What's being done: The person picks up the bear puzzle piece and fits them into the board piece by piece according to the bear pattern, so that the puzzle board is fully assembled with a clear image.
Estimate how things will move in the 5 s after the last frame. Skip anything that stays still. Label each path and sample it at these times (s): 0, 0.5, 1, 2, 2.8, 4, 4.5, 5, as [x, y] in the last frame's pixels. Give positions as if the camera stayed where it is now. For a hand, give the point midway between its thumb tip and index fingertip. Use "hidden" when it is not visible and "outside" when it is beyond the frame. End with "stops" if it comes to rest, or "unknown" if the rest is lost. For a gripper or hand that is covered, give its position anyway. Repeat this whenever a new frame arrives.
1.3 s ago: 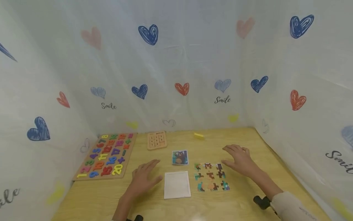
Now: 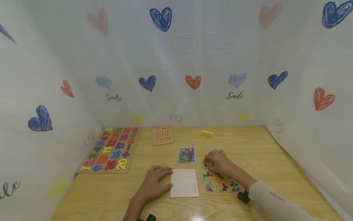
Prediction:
green and brown corner puzzle piece: [205, 163] [202, 162] [199, 164] [190, 168] [183, 173] [177, 174] stops
right hand: [206, 165] [202, 166] [198, 168] [190, 172] [183, 176] [178, 178] stops

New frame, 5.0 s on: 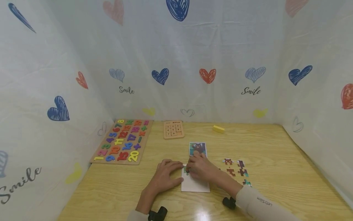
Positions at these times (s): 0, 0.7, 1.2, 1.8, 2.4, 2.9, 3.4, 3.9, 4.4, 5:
bear face puzzle piece: [228, 161] hidden hidden [229, 161] [229, 161] [229, 160] [228, 159] [224, 160] [219, 162] [212, 164]
right hand: [187, 173] [203, 165] [217, 165] [226, 163] [230, 163] [230, 162] [228, 162] [224, 163] [218, 166] [212, 167]

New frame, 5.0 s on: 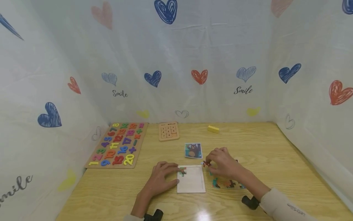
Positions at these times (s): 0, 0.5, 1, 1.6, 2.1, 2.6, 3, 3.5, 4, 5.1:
bear face puzzle piece: [206, 164] [202, 165] [198, 166] [194, 167] [191, 168] [189, 169] [188, 170] [188, 170] [187, 170] [190, 170]
right hand: [206, 167] [202, 169] [198, 170] [194, 171] [191, 172] [191, 173] [190, 173] [188, 173] [188, 172] [226, 165]

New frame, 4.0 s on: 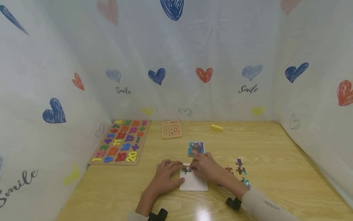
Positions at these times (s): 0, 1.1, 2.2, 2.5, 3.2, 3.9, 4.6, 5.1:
dark purple corner puzzle piece: [239, 161] hidden [240, 162] [240, 162] [237, 159] [233, 159] [227, 160] [222, 161]
right hand: [191, 171] [229, 164] [240, 163] [240, 163] [237, 161] [232, 162] [226, 163] [221, 163]

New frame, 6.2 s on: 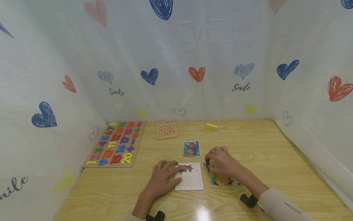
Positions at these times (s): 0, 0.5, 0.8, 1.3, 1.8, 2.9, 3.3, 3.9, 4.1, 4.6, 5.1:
dark purple corner puzzle piece: [207, 162] [203, 163] [200, 165] [197, 166] stops
left hand: [181, 175] [181, 174] [181, 175] [181, 174] [181, 174] [182, 174] [190, 174] [192, 174] [192, 174] [183, 173] [181, 177]
right hand: [206, 165] [201, 166] [199, 167] [196, 168] [196, 168] [193, 173] [193, 171] [215, 169] [214, 169] [212, 171] [211, 171]

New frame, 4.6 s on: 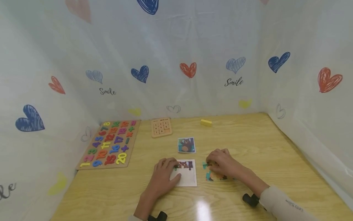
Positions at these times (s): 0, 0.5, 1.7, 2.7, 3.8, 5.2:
teal and brown edge puzzle piece: [206, 165] [205, 165] [193, 164] [179, 168] [175, 169] [176, 171]
right hand: [206, 168] [206, 168] [194, 167] [180, 170] [175, 173] [205, 163]

